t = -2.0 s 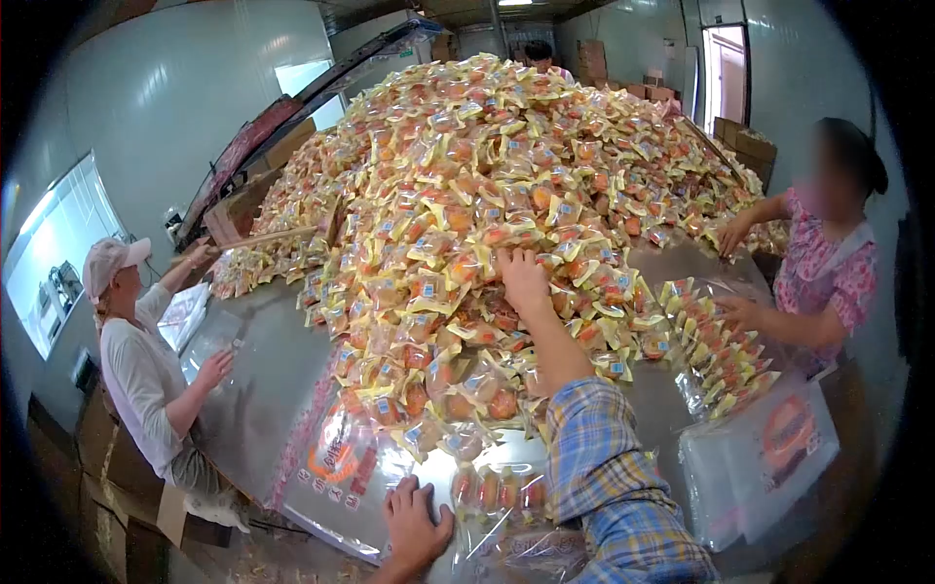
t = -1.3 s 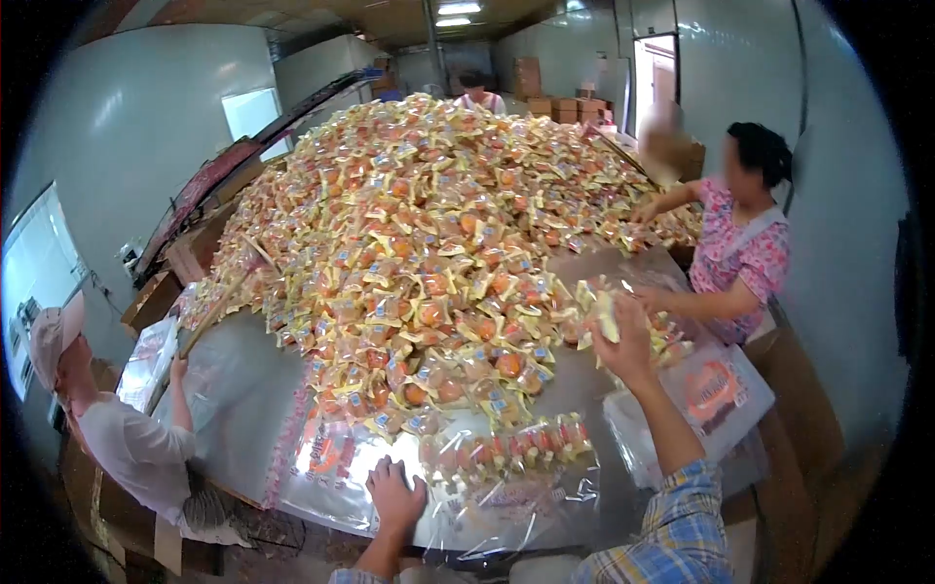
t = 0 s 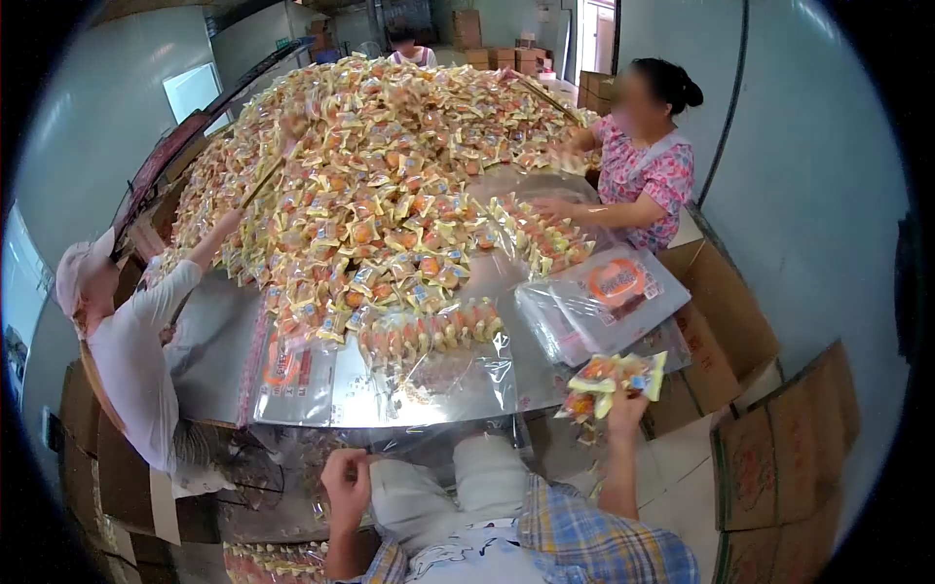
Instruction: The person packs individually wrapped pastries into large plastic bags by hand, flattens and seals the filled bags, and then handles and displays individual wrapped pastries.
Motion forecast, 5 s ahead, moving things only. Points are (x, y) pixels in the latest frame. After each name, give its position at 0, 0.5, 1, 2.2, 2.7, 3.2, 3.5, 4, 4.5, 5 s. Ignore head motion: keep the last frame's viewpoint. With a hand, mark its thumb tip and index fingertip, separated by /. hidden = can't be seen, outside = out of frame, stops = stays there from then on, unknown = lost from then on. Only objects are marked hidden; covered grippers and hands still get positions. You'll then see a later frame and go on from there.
bunch of wrapped pastries: (611, 385) (586, 425) (566, 442) (470, 418) (452, 465) (436, 478) (455, 452) (481, 420) (449, 476) (460, 501)
left hand: (362, 458)/(362, 454) (428, 505)/(429, 498) (409, 512)/(409, 507) (406, 500)/(404, 497) (384, 490)/(366, 484) (388, 437)/(354, 419) (394, 453)/(375, 438) (408, 447)/(396, 432) (404, 451)/(390, 445) (403, 449)/(396, 442)
right hand: (616, 374)/(634, 363) (585, 418)/(596, 403) (559, 437)/(574, 417) (465, 431)/(475, 408) (463, 483)/(452, 477) (451, 496)/(436, 495) (464, 467)/(455, 467) (481, 432)/(481, 432) (460, 495)/(457, 506) (477, 524)/(474, 521)

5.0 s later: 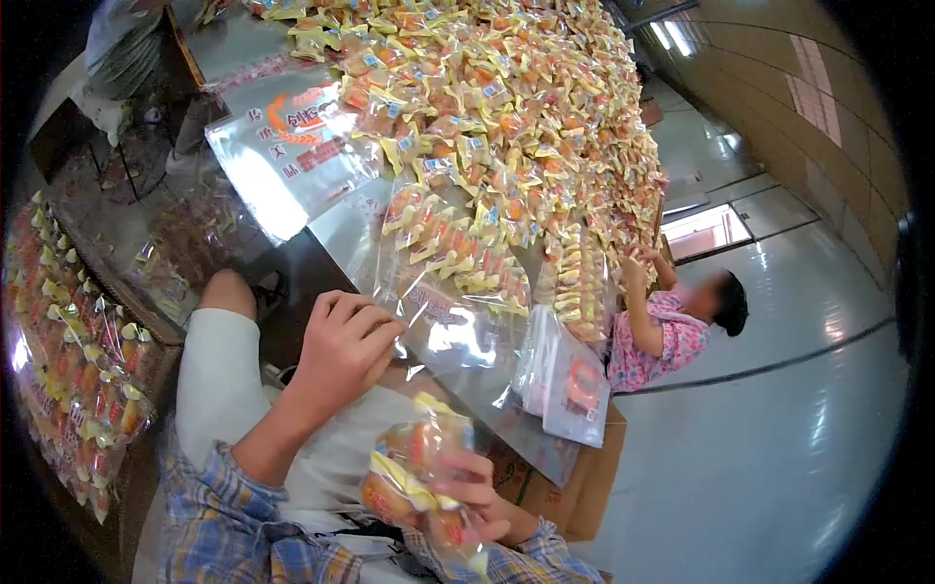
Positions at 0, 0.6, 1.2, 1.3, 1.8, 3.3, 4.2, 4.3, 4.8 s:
clear plastic bag partly filled with pastries: (451, 288) (449, 287) (447, 286) (448, 289) (450, 287) (446, 294) (439, 300) stops
bunch of wrapped pastries: (424, 474) (410, 405) (430, 364) (430, 367) (410, 367) (448, 330) (431, 338) (438, 326) (430, 342)
left hand: (388, 342)/(398, 328) (366, 336)/(393, 305) (379, 350)/(399, 292) (382, 354)/(397, 295) (379, 373)/(384, 306) (404, 425)/(435, 385) (378, 412)/(374, 407) (377, 419)/(371, 416) (299, 536)/(266, 503)
right hand: (409, 510)/(450, 521) (406, 432)/(401, 428) (421, 386)/(414, 346) (417, 389)/(410, 349) (393, 395)/(415, 342) (451, 326)/(485, 300) (419, 354)/(427, 326) (425, 344)/(440, 316) (414, 350)/(442, 329)

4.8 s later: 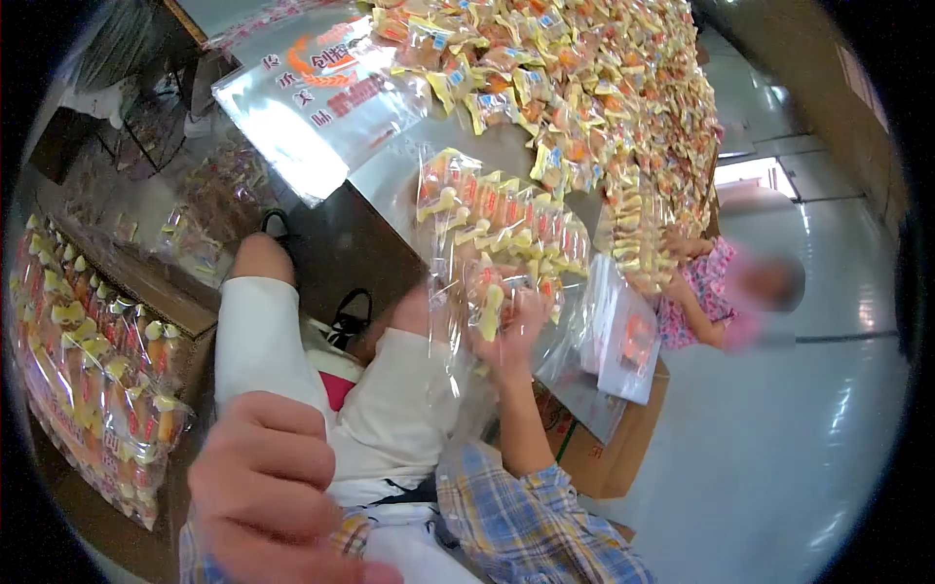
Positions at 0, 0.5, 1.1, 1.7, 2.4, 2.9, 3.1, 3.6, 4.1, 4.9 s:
clear plastic bag partly filled with pastries: (498, 251) (501, 256) (502, 257) (495, 261) (512, 281) (514, 275) (513, 274) (518, 282) (522, 287) (508, 276)
bunch of wrapped pastries: (492, 304) (499, 305) (498, 294) (514, 293) (521, 274) (524, 271) (521, 274) (523, 285) (525, 275) (517, 278)
right hand: (475, 312)/(506, 291) (474, 303)/(515, 291) (477, 306)/(515, 283) (504, 310)/(540, 284) (525, 308)/(530, 299) (532, 303)/(542, 292) (534, 302)/(546, 290) (524, 291)/(544, 279) (516, 285)/(551, 268) (501, 292)/(533, 268)

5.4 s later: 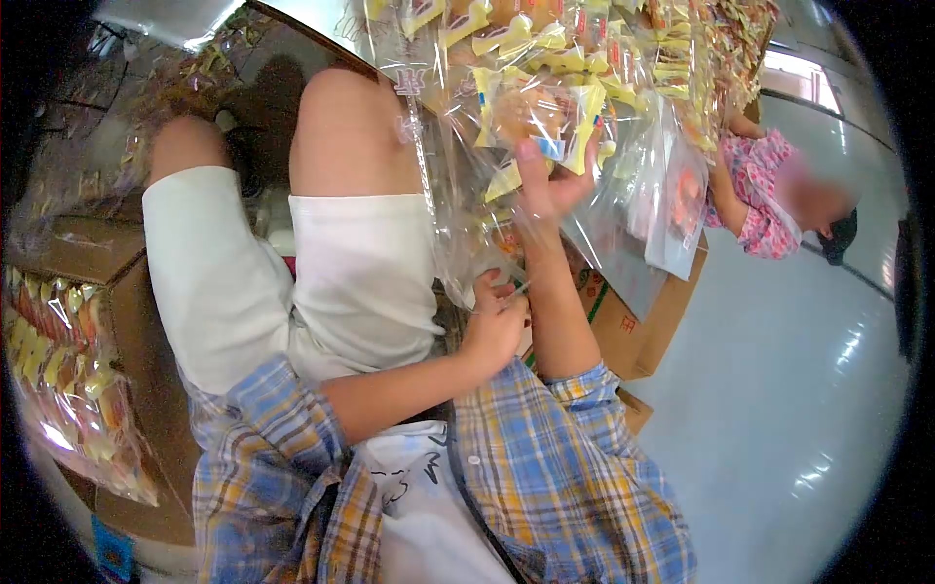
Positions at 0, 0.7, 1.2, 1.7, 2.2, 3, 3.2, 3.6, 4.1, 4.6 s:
clear plastic bag partly filled with pastries: (511, 95) (516, 72) (526, 71) (524, 71) (525, 70) (523, 68) (520, 66) (530, 72) stops
bunch of wrapped pastries: (538, 117) (545, 120) (633, 142) (561, 131) (475, 102) (487, 122) (469, 117) (461, 95) (442, 74) (439, 88)
single wrapped pastry: (504, 237) (526, 270) (527, 239) (472, 159) (405, 139) (443, 133) (433, 127) (430, 106) hidden hidden
left hand: (518, 298)/(496, 271) (552, 269)/(528, 267) (505, 255)/(515, 259) (437, 176)/(501, 178) (514, 306)/(531, 287) (393, 260)/(371, 196) (399, 272)/(394, 218) (404, 278)/(407, 227) (375, 265)/(390, 222) (377, 262)/(395, 219)
right hand: (515, 142)/(567, 101) (522, 149)/(560, 105) (608, 148)/(675, 119) (527, 180)/(588, 133) (447, 164)/(480, 116) (426, 178)/(505, 90) (414, 181)/(482, 95) (430, 153)/(486, 109) (418, 111)/(457, 71) (440, 63)/(455, 63)

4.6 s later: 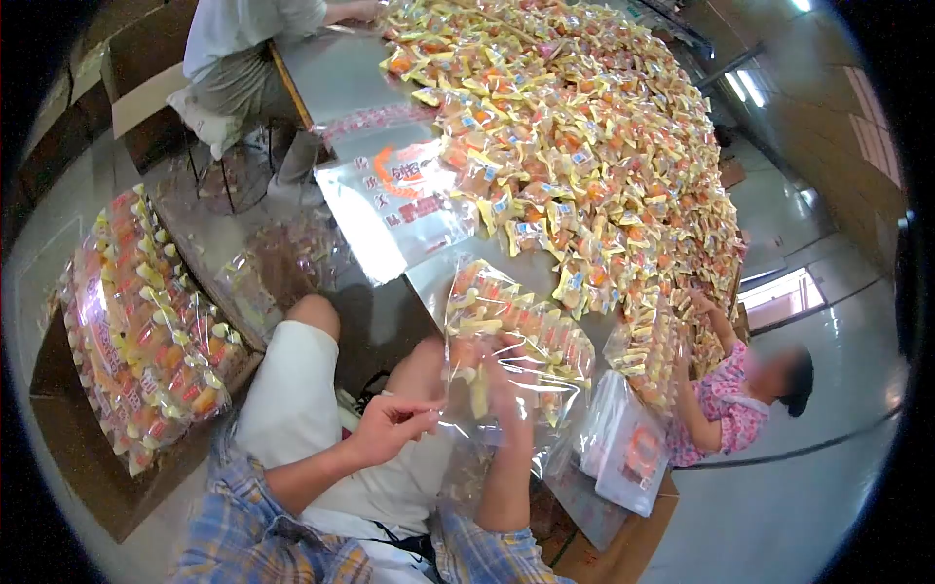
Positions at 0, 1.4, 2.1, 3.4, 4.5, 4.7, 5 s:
bunch of wrapped pastries: (476, 355) (468, 356) (479, 343) (483, 362) (491, 371) stops
left hand: (432, 417)/(444, 404) (421, 416)/(434, 395) (424, 421)/(435, 401) (403, 396)/(417, 383) stops
right hand: (479, 344)/(485, 345) (461, 375)/(484, 355) (437, 361)/(456, 334) (476, 389)/(499, 373) (481, 394)/(503, 365) (491, 397)/(514, 368) (498, 400)/(505, 373)

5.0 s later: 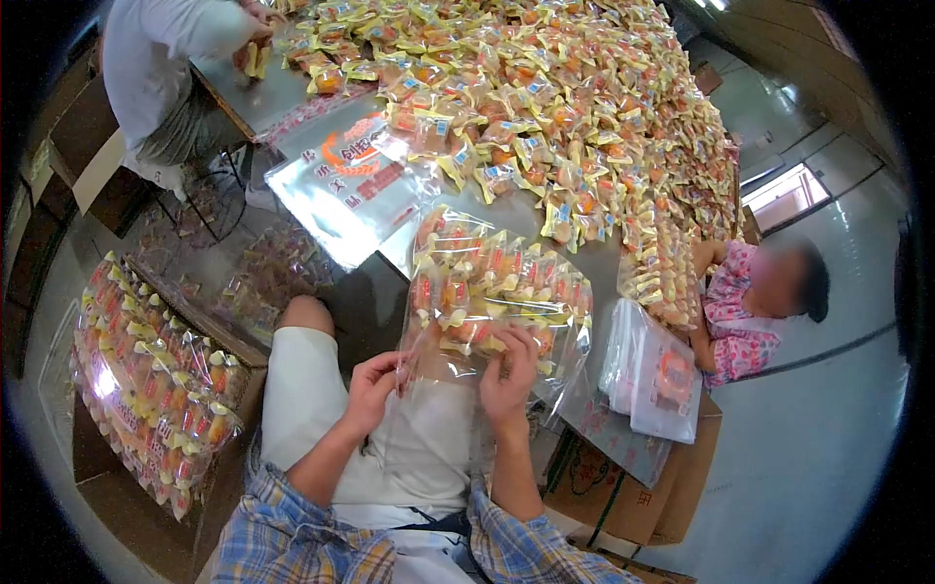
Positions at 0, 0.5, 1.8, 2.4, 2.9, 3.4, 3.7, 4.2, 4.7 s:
right hand: (501, 357)/(501, 327) (491, 342)/(525, 317) (472, 370)/(502, 328) (482, 352)/(498, 331) (452, 345)/(486, 314) (460, 331)/(478, 305) (476, 337)/(491, 317) (456, 338)/(480, 310) (463, 338)/(491, 305)

